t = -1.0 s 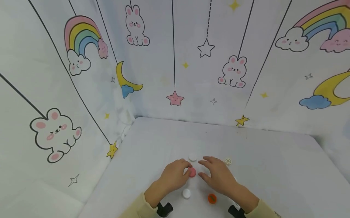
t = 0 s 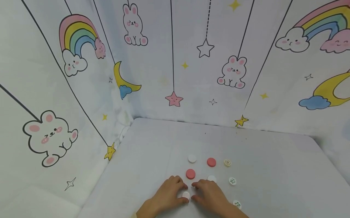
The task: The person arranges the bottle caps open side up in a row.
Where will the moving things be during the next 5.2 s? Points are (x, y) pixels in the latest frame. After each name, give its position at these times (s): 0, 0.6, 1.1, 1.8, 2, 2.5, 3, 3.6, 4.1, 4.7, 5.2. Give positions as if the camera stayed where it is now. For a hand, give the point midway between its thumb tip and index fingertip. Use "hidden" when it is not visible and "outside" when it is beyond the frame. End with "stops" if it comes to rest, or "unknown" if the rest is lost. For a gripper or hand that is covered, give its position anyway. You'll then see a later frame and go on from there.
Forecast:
plain white bottle cap: (186, 196) (186, 196) (188, 193) (190, 185) (190, 183) (192, 178) (192, 179) (192, 177) (192, 180) (191, 185) (188, 189)
left hand: (189, 196) (187, 198) (188, 196) (190, 189) (192, 186) (194, 182) (193, 181) (193, 179) (191, 182) (191, 188) (188, 191)
right hand: (194, 193) (191, 197) (191, 196) (192, 188) (192, 185) (194, 180) (193, 180) (194, 178) (193, 182) (192, 188) (190, 191)

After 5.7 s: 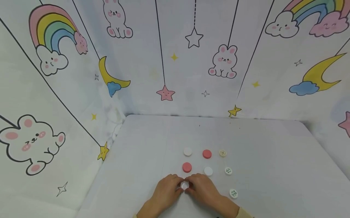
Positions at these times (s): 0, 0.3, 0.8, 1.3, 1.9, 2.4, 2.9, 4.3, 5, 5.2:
left hand: (184, 187) (183, 188) (183, 188) (182, 186) (186, 183) (199, 185) (205, 189) (209, 193) stops
right hand: (187, 187) (185, 188) (185, 188) (186, 186) (197, 184) (209, 186) (214, 191) (213, 194) stops

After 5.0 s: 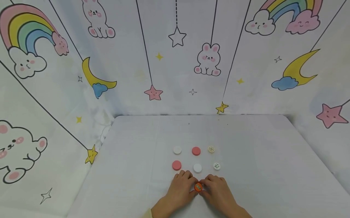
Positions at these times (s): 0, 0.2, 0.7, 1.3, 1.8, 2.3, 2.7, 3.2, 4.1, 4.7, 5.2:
orange bottle cap: (199, 187) (199, 187) (199, 184) (199, 182) (199, 178) (199, 179) (199, 177) (200, 177) (200, 179) stops
left hand: (199, 188) (199, 188) (200, 186) (201, 183) (200, 179) (200, 178) (198, 176) (199, 179) (201, 180) (199, 182) (198, 183)
right hand: (202, 190) (201, 189) (201, 187) (201, 184) (200, 180) (200, 179) (200, 178) (201, 179) (201, 181) (201, 184) (200, 184)

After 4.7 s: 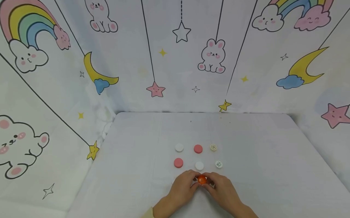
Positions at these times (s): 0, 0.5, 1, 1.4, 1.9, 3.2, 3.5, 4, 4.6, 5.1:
left hand: (202, 181) (200, 182) (200, 184) (198, 184) (199, 184) (213, 184) (220, 186) (223, 187) stops
right hand: (203, 182) (202, 183) (202, 184) (201, 184) (201, 185) (216, 183) (223, 184) (227, 188) stops

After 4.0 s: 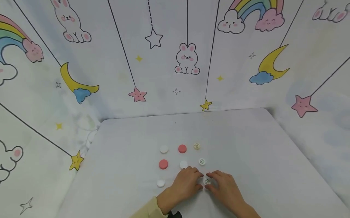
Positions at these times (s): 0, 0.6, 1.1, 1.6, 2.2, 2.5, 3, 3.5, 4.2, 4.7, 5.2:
white bottle cap with green print: (207, 180) (207, 180) (207, 180) (206, 181) (206, 181) (207, 180) (207, 179) (207, 177) (207, 175) (207, 172) (205, 173)
left hand: (203, 183) (203, 182) (204, 183) (206, 182) (205, 181) (206, 181) (207, 181) (208, 178) (208, 175) (206, 172) (204, 170)
right hand: (208, 183) (208, 182) (209, 183) (209, 184) (208, 183) (209, 183) (209, 182) (208, 179) (210, 177) stops

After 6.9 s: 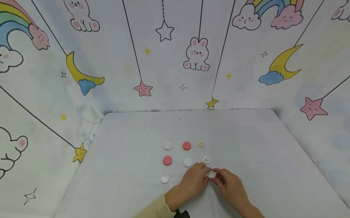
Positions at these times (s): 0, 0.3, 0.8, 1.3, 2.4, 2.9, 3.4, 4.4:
white bottle cap with green print: (212, 174) (211, 178) (211, 179) stops
left hand: (211, 175) (210, 178) (210, 180) (211, 181) (209, 179) (209, 168) (205, 161) (204, 161)
right hand: (214, 177) (214, 180) (214, 182) (214, 183) (213, 183) (215, 172) (210, 165) (210, 162)

